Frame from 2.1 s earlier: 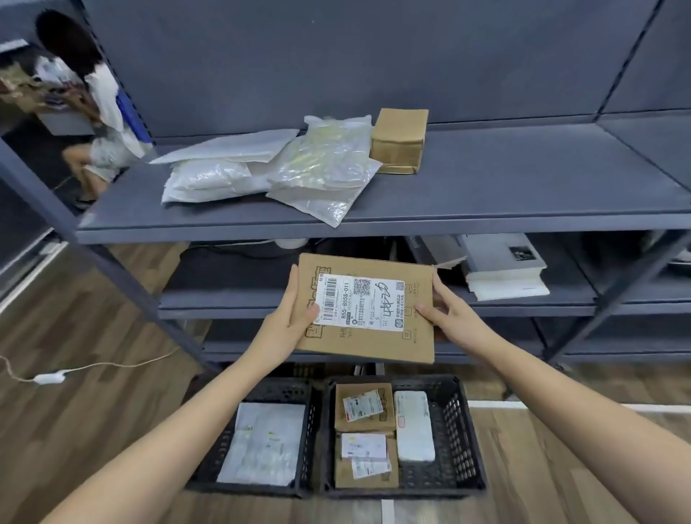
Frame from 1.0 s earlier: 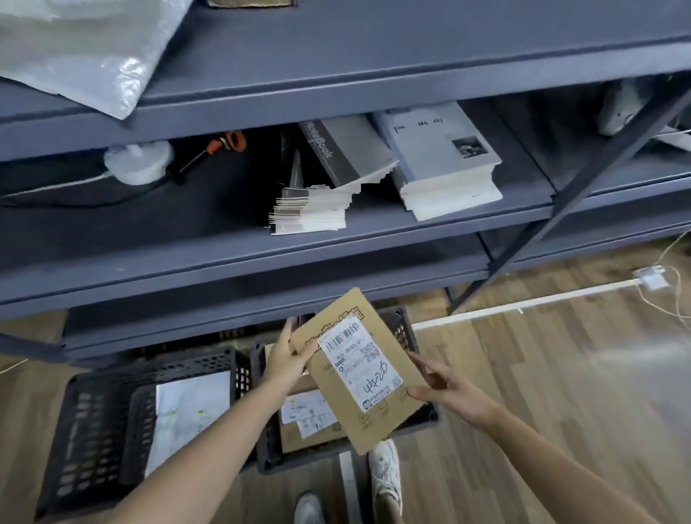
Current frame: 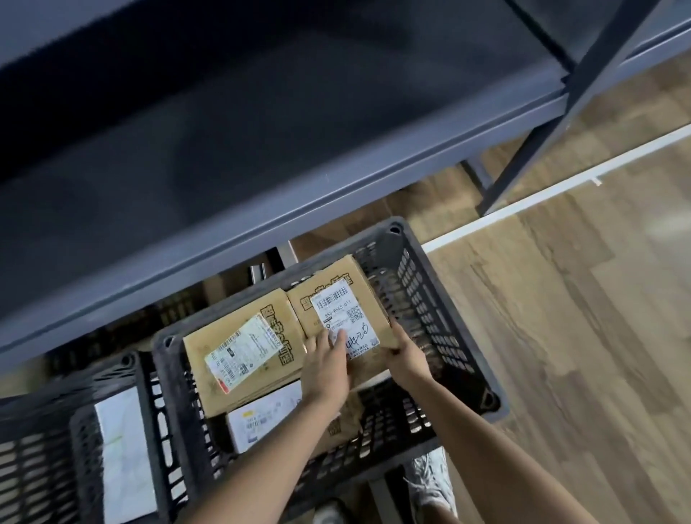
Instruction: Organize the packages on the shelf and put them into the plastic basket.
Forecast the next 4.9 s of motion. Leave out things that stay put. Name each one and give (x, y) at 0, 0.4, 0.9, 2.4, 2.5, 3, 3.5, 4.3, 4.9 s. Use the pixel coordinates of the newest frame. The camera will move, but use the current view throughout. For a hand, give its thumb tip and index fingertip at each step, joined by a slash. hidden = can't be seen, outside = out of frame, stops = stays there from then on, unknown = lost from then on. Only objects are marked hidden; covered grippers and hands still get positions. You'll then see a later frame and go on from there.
left hand: (326, 367)/(340, 319) (317, 359)/(326, 307) (328, 354)/(326, 306) unknown
right hand: (389, 350)/(390, 315) (376, 357)/(351, 321) (368, 344)/(355, 308) unknown

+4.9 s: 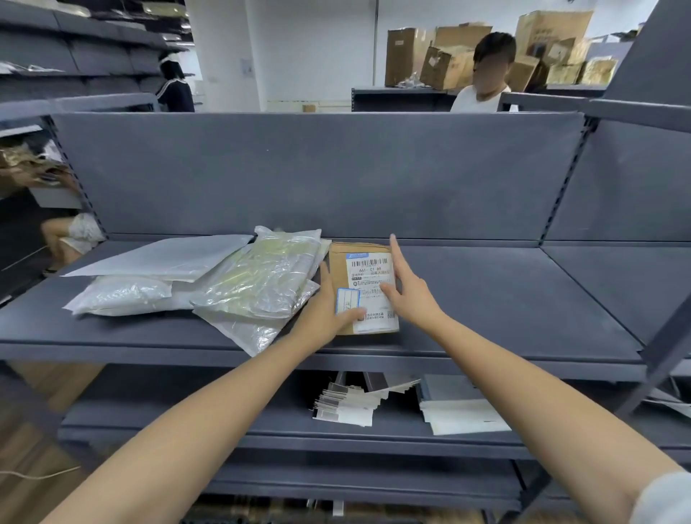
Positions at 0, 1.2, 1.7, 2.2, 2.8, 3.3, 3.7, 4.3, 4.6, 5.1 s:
small cardboard box with blue-and-white label: (363, 287) (349, 365) (300, 514) outside outside outside outside outside outside outside
left hand: (362, 311)/(327, 258) (323, 386)/(310, 318) (268, 509)/(286, 461) outside/(296, 506) outside outside outside outside outside outside
right hand: (383, 281)/(389, 237) (367, 367)/(387, 297) (349, 494)/(356, 446) outside outside outside outside outside outside outside

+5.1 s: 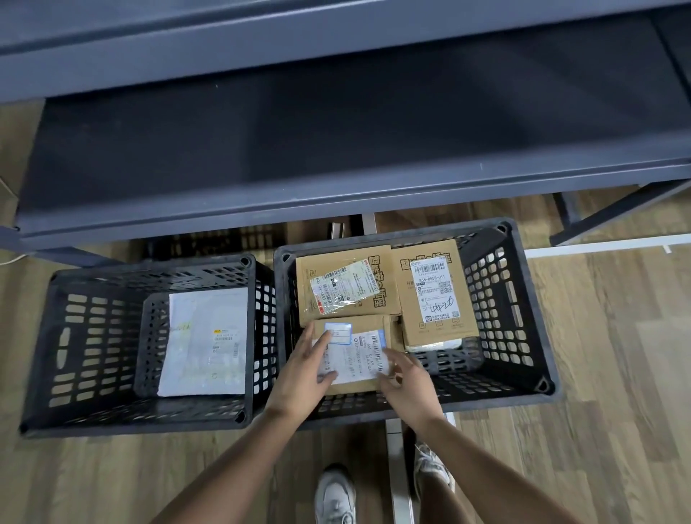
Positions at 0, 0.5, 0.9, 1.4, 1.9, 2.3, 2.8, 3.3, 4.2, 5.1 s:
small cardboard box with blue-and-white label: (354, 351) (433, 320) (446, 300) (432, 277) (429, 274) stops
left hand: (337, 367)/(327, 321) (406, 335)/(397, 283) (420, 331)/(409, 292) (427, 316)/(408, 275) (421, 308)/(423, 259) (413, 304)/(419, 260) (414, 302)/(418, 262) (423, 251)/(414, 230) unknown
right hand: (379, 372)/(382, 342) (443, 338)/(462, 314) (442, 335)/(461, 294) (442, 313)/(444, 266) (443, 304)/(425, 265) (445, 306)/(428, 268) (436, 306)/(430, 264) (464, 252)/(462, 216) unknown

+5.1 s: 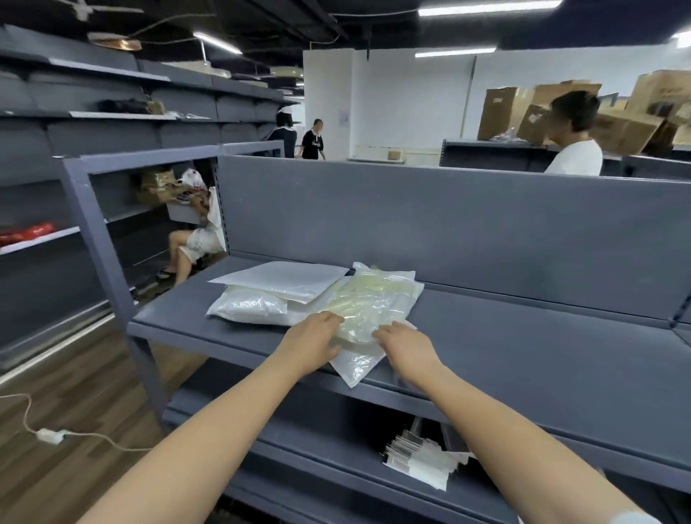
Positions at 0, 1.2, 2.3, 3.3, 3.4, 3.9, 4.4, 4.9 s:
shiny plastic mailer with red stamp: (367, 305) (387, 265) (287, 364) (168, 352) (165, 379) (149, 494) outside outside
left hand: (339, 342)/(344, 312) (327, 284)/(334, 273) (274, 312)/(277, 294) (176, 354)/(184, 311) (173, 379)/(184, 337) (144, 502)/(163, 455) outside/(185, 503) outside
right hand: (394, 346)/(379, 336) (418, 277)/(475, 251) (312, 326)/(274, 302) (207, 368)/(239, 329) (202, 395)/(240, 353) (182, 520)/(221, 462) outside/(224, 511) outside

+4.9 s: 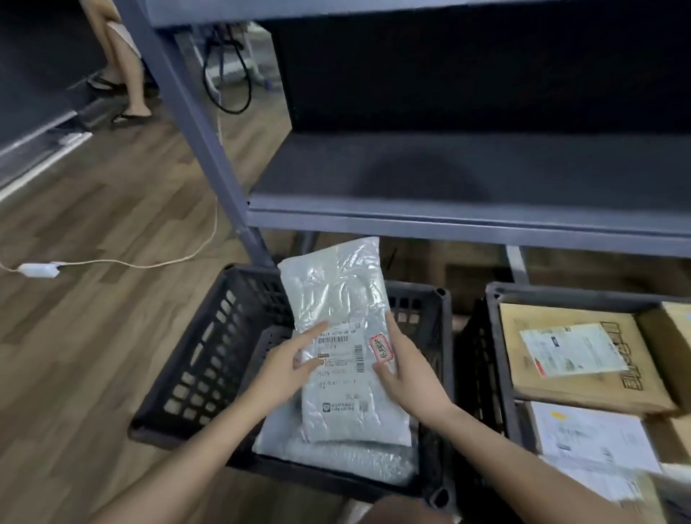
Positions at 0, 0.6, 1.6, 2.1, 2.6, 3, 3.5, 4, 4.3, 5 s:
shiny plastic mailer with red stamp: (344, 342) (335, 328) (354, 364) (354, 363) (355, 362) (354, 362) (333, 329) (333, 329) (333, 329) hidden
left hand: (321, 359)/(329, 321) (349, 376)/(340, 348) (327, 384)/(359, 362) (350, 383)/(363, 360) (342, 376)/(355, 354) (345, 371)/(355, 351) (310, 272)/(305, 279) unknown
right hand: (370, 358)/(383, 305) (382, 391)/(361, 349) (380, 387)/(378, 361) (383, 386)/(367, 355) (380, 375)/(366, 359) (380, 383)/(368, 358) (349, 291)/(365, 278) unknown

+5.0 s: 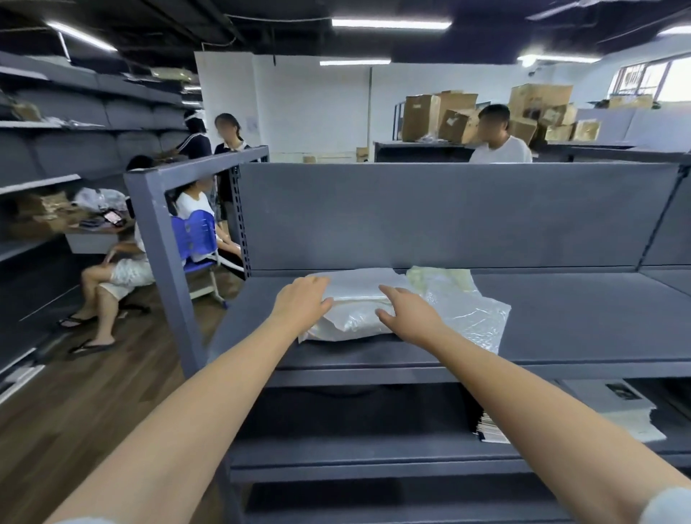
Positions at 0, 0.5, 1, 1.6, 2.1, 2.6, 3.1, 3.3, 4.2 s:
large white bubble mailer with yellowish label: (356, 284) (355, 280) (378, 245) (402, 239) (395, 243) (376, 273) (364, 308) (365, 324) outside
left hand: (330, 295)/(326, 278) (309, 285)/(318, 292) (349, 187)/(357, 193) (372, 227)/(367, 198) (348, 235)/(339, 222) (354, 292)/(332, 234) (342, 317)/(329, 275) (344, 334)/(330, 290) outside/(297, 505)
right hand: (377, 307)/(381, 282) (384, 304)/(371, 283) (421, 241)/(394, 214) (489, 176)/(471, 141) (443, 255)/(477, 209) (425, 279)/(446, 240) (385, 333)/(404, 282) (388, 351)/(406, 298) outside/(393, 495)

